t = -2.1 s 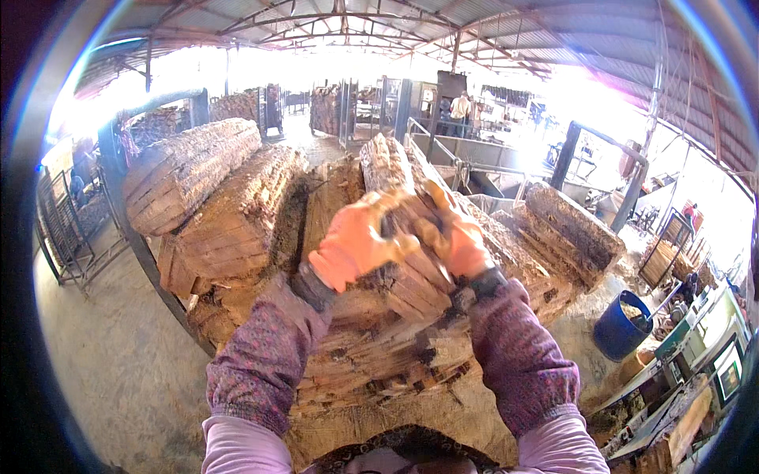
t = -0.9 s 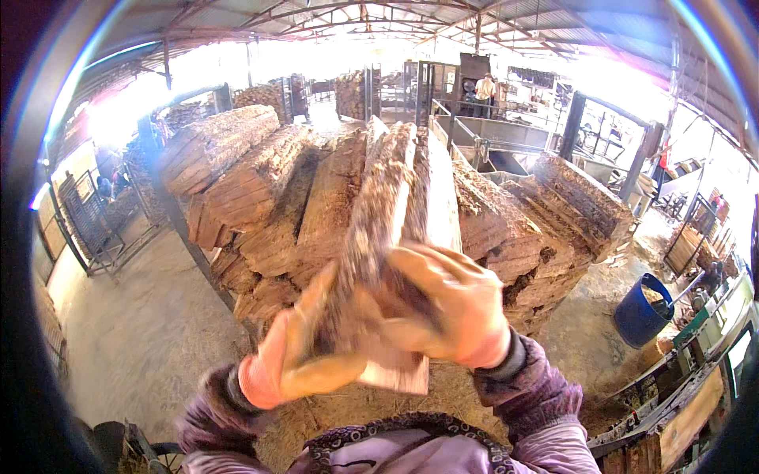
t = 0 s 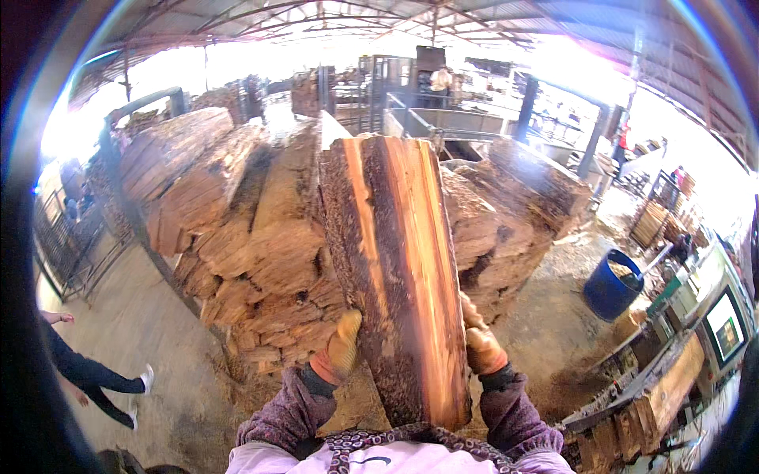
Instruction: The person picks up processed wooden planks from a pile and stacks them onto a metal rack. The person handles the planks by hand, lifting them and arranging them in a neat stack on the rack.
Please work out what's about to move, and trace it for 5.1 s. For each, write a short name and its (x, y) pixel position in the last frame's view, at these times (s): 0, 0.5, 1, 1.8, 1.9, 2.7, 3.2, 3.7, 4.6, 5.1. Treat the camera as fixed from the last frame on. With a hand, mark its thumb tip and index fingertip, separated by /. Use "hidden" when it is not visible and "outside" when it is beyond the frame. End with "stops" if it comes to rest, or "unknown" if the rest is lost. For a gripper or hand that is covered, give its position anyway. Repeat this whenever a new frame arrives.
bundle of dark bark slabs with orange stripes: (397, 273) (659, 367) (686, 368) (650, 385) (650, 385) (650, 385) hidden hidden hidden hidden
bundle of orange and bark striped slabs: (332, 133) (332, 133) (332, 133) (332, 133) (309, 173) (484, 292) (712, 385) (677, 370) hidden hidden
bundle of rough sawdust-covered slabs: (408, 188) (408, 188) (408, 188) (408, 188) (408, 188) (408, 188) (408, 188) (408, 188) (388, 182) (391, 172)
left hand: (355, 305)/(379, 295) (639, 328)/(644, 321) (575, 385)/(586, 365) (371, 362)/(380, 350) (344, 358)/(352, 345) (453, 284)/(473, 280) (706, 402)/(722, 334) (583, 421)/(597, 392) (405, 249)/(378, 201) (429, 232)/(401, 193)
right hand: (455, 328)/(452, 291) (624, 413)/(651, 388) (701, 363)/(702, 367) (350, 261)/(364, 200) (321, 247)/(336, 193) (544, 460)/(591, 381) (687, 433)/(705, 405) (681, 354)/(704, 338) (435, 215)/(435, 177) (432, 171)/(431, 175)

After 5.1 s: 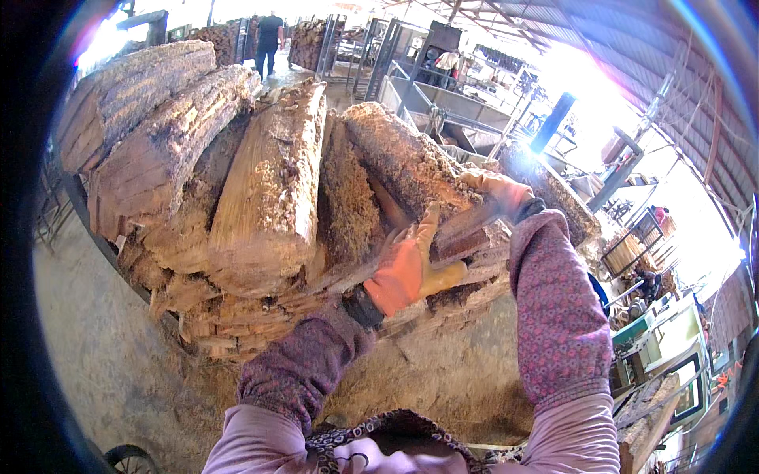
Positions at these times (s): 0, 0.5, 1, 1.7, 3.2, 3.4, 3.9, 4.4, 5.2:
bundle of rough sawdust-covered slabs: (415, 172) (450, 281) (477, 385) (610, 458) (674, 421) (674, 421) (675, 416) (665, 443) (658, 417)
narrow bark-edged slab: hidden hidden hidden hidden (618, 453) outside hidden outside hidden
dark bark strip: hidden hidden hidden hidden (532, 448) (563, 390) hidden hidden hidden
left hand: (458, 273)/(430, 210) (393, 310)/(406, 291) (412, 402)/(424, 388) (574, 426)/(577, 447) (556, 448)/(577, 440) outside outside/(664, 459) (634, 471)/(654, 453) (649, 404)/(650, 394)
right hand: (466, 184)/(460, 186) (522, 361)/(529, 314) (490, 440)/(479, 423) outside outside/(660, 447) outside unknown

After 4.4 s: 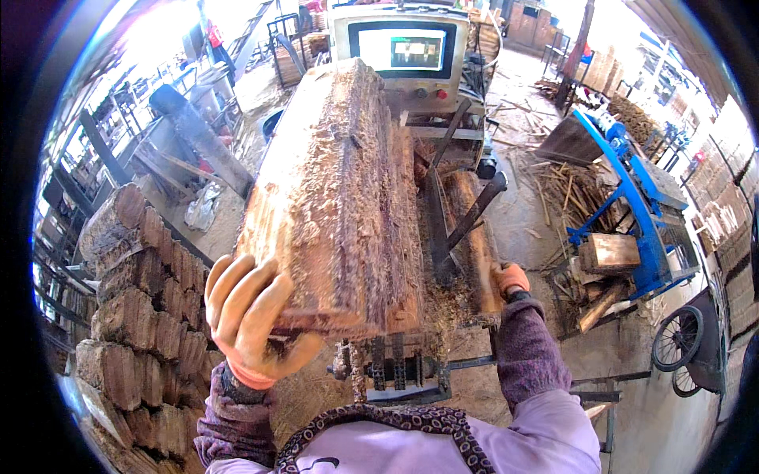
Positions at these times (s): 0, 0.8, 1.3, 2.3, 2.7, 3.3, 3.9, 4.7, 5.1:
bundle of rough sawdust-covered slabs: (320, 196) (296, 177) (292, 167) (294, 232) (294, 232) (294, 232) (294, 232) hidden hidden
bundle of smooth dark striped slabs: (108, 397) (108, 397) (108, 397) (108, 397) (108, 397) (98, 385) (176, 363) (356, 136) (348, 157)
narrow bark-edged slab: (474, 243) hidden hidden hidden hidden hidden hidden (488, 261) (488, 261)
left hand: (316, 326)/(283, 276) (318, 156)/(320, 139) (336, 150)/(329, 130) (290, 439)/(291, 448) (285, 459)/(287, 455) (173, 434)/(169, 411) (176, 414)/(177, 406) outside/(86, 383) (265, 354)/(225, 270)
right hand: (494, 267)/(501, 270) (363, 137)/(369, 145) (366, 162)/(366, 171) (353, 387)/(363, 354) (193, 472)/(155, 456) (107, 419)/(94, 420) outside/(225, 441) (338, 329)/(324, 286) (309, 194)/(384, 185)

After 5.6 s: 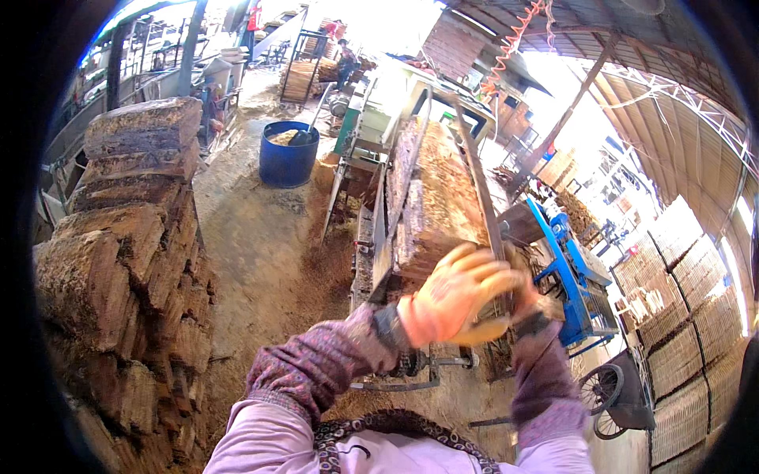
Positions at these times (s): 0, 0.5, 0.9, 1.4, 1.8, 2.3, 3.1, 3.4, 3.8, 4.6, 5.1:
thin dark slab with an orange stripe: (480, 196) (570, 331) (510, 290) (483, 276) (505, 283) (543, 243) (580, 224) (578, 230) (575, 227) hidden hidden
left hand: (497, 325)/(513, 277) (466, 357)/(462, 358) (466, 318)/(457, 318) (471, 308)/(464, 310) (483, 285)/(484, 288) (535, 256)/(529, 261) (507, 222)/(502, 224) (470, 215)/(463, 220) (470, 198)/(465, 201) (473, 176)/(468, 178) (492, 178)/(489, 179)
right hand: (512, 248)/(488, 246) (542, 390)/(536, 378) (513, 319)/(506, 315) (482, 303)/(473, 309) (518, 311)/(509, 310) (550, 251)/(542, 250) (583, 248)/(591, 251) (580, 258)/(588, 261) (535, 229)/(540, 233) (536, 200)/(538, 204) (549, 213)/(551, 216)

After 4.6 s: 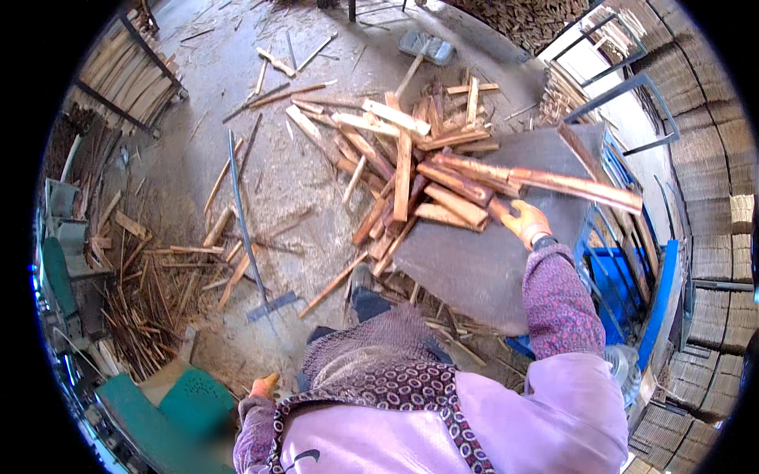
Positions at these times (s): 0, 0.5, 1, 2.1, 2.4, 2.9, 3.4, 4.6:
pale plank with a dark knot: (474, 169) (474, 169) (474, 169) (373, 150) (373, 139) (349, 161) (355, 137) (355, 137)
reddish-brown plank: (575, 187) (575, 187) (575, 187) (364, 129) (347, 123) (329, 112) stops
whitish plank: (397, 116) (397, 116) (397, 116) (397, 116) (397, 116) (397, 116) (379, 111) (344, 137)
pale yellow plank: (365, 124) (365, 124) (365, 124) (365, 124) (365, 124) (365, 124) (365, 124) (335, 144)
left hand: (278, 372)/(275, 372) (259, 193)/(258, 196) (287, 151)/(288, 153) (319, 153)/(320, 162) (315, 145)/(318, 156) (333, 132)/(340, 141) (331, 130)/(336, 141) (342, 137)/(348, 146)
right hand: (503, 215)/(512, 201) (552, 177)/(555, 170) (539, 196)/(555, 180) (356, 158)/(374, 151) (359, 156)/(370, 141) (371, 172)/(377, 164) (395, 130)/(402, 120) (357, 142)/(360, 132)

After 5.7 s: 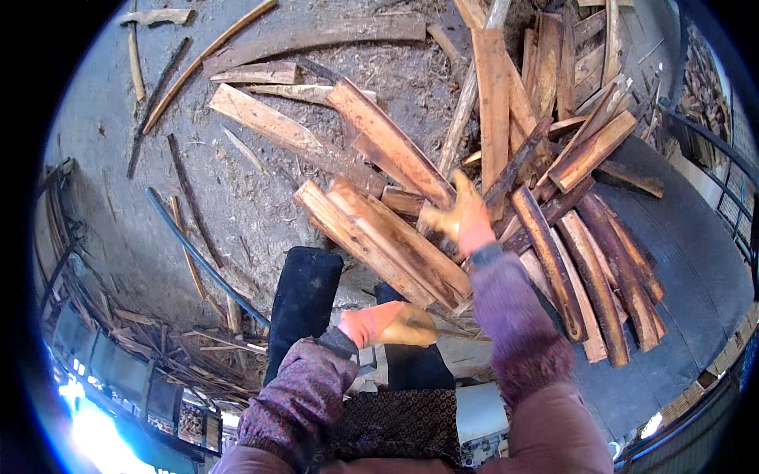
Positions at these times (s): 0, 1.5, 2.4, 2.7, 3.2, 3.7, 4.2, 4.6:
orange plank with dark bark edges: (391, 142) hidden (410, 248) stops
flat tan plank: (492, 107) (471, 97) (389, 257) stops
orange plank with a dark patch: (593, 150) (593, 150) (593, 150) (588, 142) (566, 109) (552, 171) (418, 230) (418, 230)
dark bark plank with an orange streak: (549, 261) (549, 261) (549, 261) (549, 261) (549, 261) (549, 261) (601, 295) (484, 262)
left hand: (430, 341)/(431, 332) (438, 333)/(442, 324) (447, 339)/(446, 334) (446, 333)/(449, 329) (447, 332)/(450, 325) (438, 330)/(441, 325) (438, 343)/(437, 339) (425, 323)/(426, 314)
right hand: (428, 217)/(458, 172) (448, 144)/(469, 125) (561, 205)/(537, 197) (562, 162)/(550, 155) (516, 119)/(524, 114) (539, 211)/(524, 199) (591, 296)/(609, 274) (478, 304)/(492, 274)

